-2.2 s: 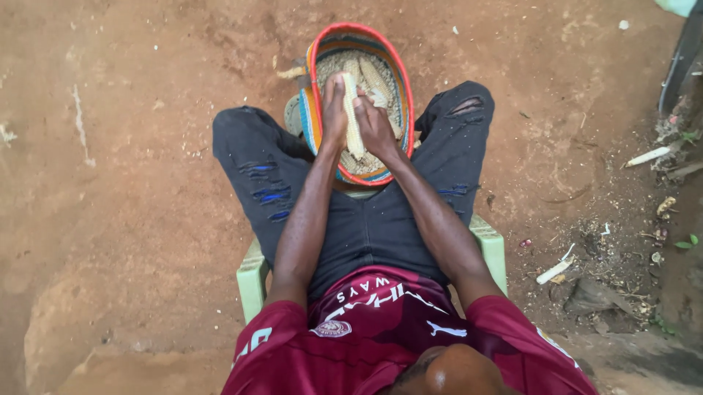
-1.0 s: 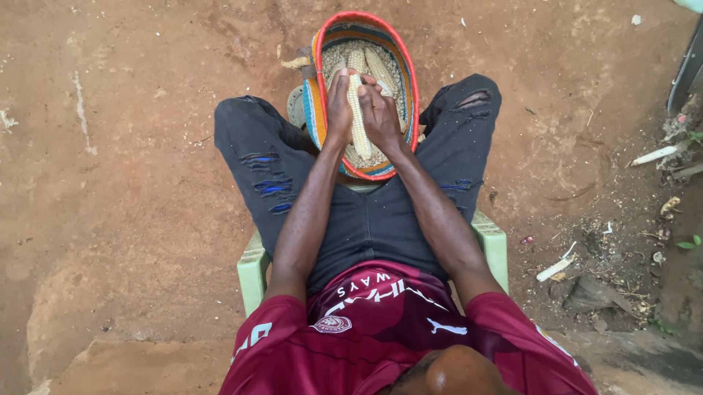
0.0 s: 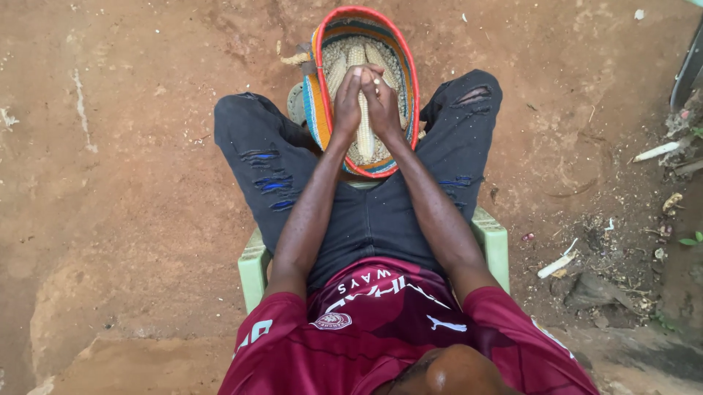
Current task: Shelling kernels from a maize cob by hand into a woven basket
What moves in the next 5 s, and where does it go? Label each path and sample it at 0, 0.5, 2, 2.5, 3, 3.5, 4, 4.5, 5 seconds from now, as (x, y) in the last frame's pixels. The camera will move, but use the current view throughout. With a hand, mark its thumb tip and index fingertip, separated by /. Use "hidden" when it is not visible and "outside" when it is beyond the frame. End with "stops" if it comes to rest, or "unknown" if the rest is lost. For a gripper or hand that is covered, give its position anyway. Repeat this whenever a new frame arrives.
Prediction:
white maize cob: (364, 117) (365, 117) (366, 115) (360, 111) (362, 111) (357, 109) (354, 106) stops
left hand: (358, 71)/(380, 71) (354, 70)/(376, 72) (343, 72)/(345, 59) (332, 70)/(350, 75) (342, 58)/(365, 75) (329, 56)/(354, 71) (323, 54)/(348, 66) (353, 61)/(343, 63) (338, 53)/(341, 62)
right hand: (364, 76)/(354, 71) (364, 76)/(355, 69) (369, 85)/(357, 70) (370, 92)/(370, 110) (373, 93)/(369, 112) (368, 99)/(371, 118) (368, 107)/(372, 124) (374, 109)/(370, 124) (373, 112)/(369, 123)

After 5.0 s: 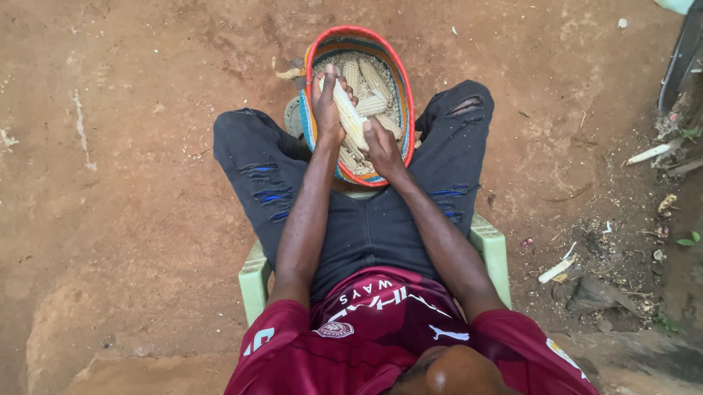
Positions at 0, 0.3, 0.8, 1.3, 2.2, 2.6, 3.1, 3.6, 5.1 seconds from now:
white maize cob: (347, 114) (345, 101) (342, 103) (350, 107) (355, 116) (356, 117) (351, 116) (355, 121) (361, 122)
left hand: (331, 68)/(334, 77) (324, 75)/(336, 66) (317, 74)/(341, 66) (329, 76)/(356, 69) (336, 79)/(363, 81) (335, 80)/(364, 85) (328, 80)/(358, 83) (332, 83)/(354, 79) (344, 85)/(366, 80)
right hand: (366, 123)/(363, 135) (358, 116)/(358, 124) (358, 115)/(359, 129) (355, 110)/(346, 112) (356, 99)/(349, 90) (364, 97)/(354, 85) (359, 103)/(350, 89) (353, 93)/(344, 97) (368, 82)/(353, 96)

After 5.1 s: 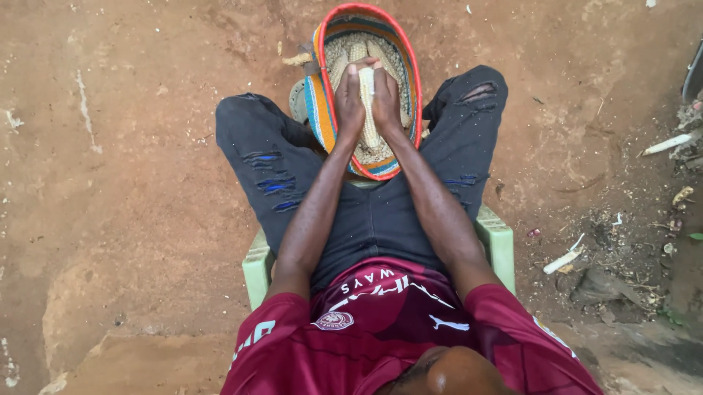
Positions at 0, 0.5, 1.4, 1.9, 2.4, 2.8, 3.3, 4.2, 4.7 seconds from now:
white maize cob: (369, 108) (368, 107) (361, 103) (360, 100) (359, 97) (358, 96) (356, 94) (356, 95) (360, 104)
left hand: (352, 68)/(375, 63) (350, 69)/(371, 66) (341, 62)/(374, 69) (334, 58)/(372, 67) (332, 53)/(368, 73) (336, 49)/(361, 67) (331, 49)/(353, 60) (336, 52)/(357, 54) (341, 54)/(364, 62)
right hand: (378, 65)/(361, 80) (378, 66)/(360, 62) (361, 84)/(351, 74) (359, 95)/(355, 87) (363, 98)/(359, 94) (369, 95)/(357, 86) (369, 105)/(368, 116) (363, 93)/(362, 108) (361, 88)/(353, 89)

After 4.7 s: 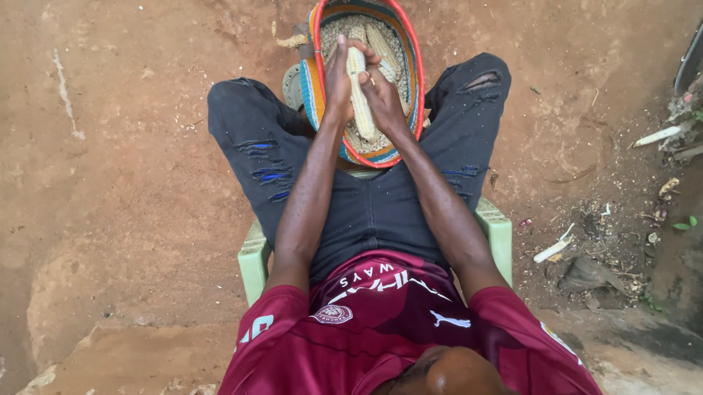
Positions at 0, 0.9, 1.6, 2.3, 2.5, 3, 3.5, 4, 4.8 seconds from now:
white maize cob: (360, 93) (364, 98) (366, 104) (367, 101) (365, 104) (362, 86) (362, 87) (362, 79) (359, 78)
left hand: (341, 40)/(364, 49) (350, 48)/(377, 46) (353, 53)/(372, 51) (346, 54)/(362, 62) (342, 51)/(359, 63) (355, 38)/(359, 60) (349, 33)/(357, 55) (358, 8)/(355, 35) (347, 12)/(347, 33)
right hand: (361, 76)/(352, 77) (366, 56)/(359, 70) (366, 56)/(353, 53) (373, 60)/(359, 57) (365, 77)/(359, 92) (360, 88)/(363, 98) (364, 96)/(365, 102) (363, 90)/(365, 95) (368, 92)/(370, 104)

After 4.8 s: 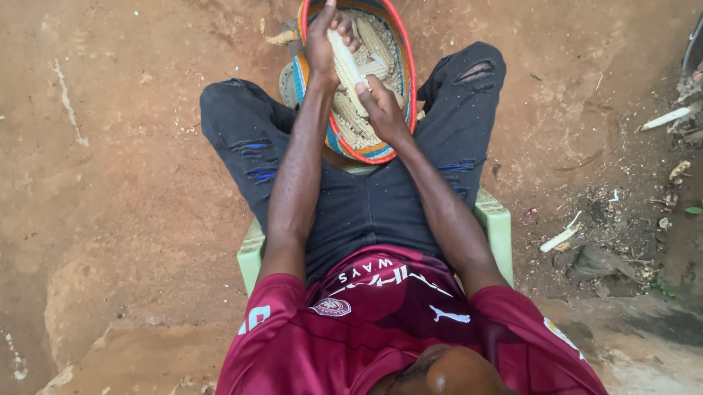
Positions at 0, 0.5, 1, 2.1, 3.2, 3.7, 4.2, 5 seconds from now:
white maize cob: (348, 71) (347, 70) (352, 67) (358, 88) (363, 96) stops
left hand: (333, 5)/(334, 26) (339, 11)/(333, 26) (347, 5)/(356, 21) (348, 27)/(366, 44) (347, 37)/(370, 51) (350, 42)/(368, 52) (343, 40)/(360, 50) (352, 43)/(363, 58)
right hand: (358, 86)/(360, 97) (363, 87)/(361, 94) (354, 77)/(362, 89) (353, 60)/(350, 42) (367, 51)/(350, 43) (372, 47)/(350, 46) (373, 59)/(354, 63) (369, 55)/(353, 53)

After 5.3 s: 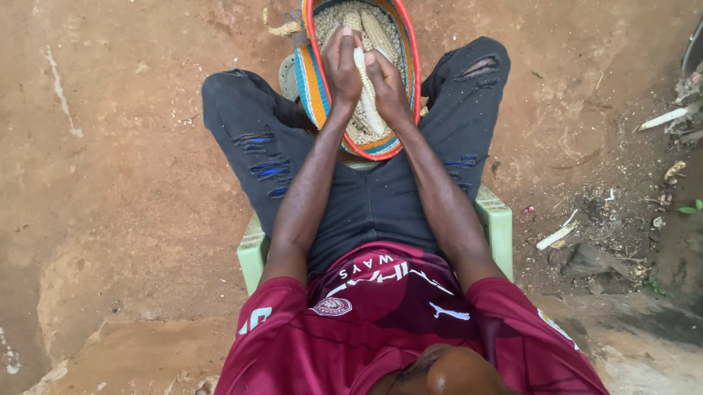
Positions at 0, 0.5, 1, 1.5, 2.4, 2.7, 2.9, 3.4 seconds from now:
white maize cob: (367, 90) (362, 78) (358, 68) (360, 61) (358, 55) (369, 71) (364, 62) (362, 70)
left hand: (346, 32)/(360, 50) (337, 17)/(357, 35) (334, 3)/(352, 23) outside/(361, 12) outside/(345, 11) (361, 18)/(373, 39) (349, 3)/(361, 23) (332, 21)/(353, 40)
right hand: (368, 57)/(366, 75) (361, 70)/(357, 77) (362, 71)/(359, 77) (367, 77)/(360, 81) (373, 61)/(369, 72) (373, 58)/(364, 72) (377, 35)/(357, 30) (367, 47)/(370, 71)

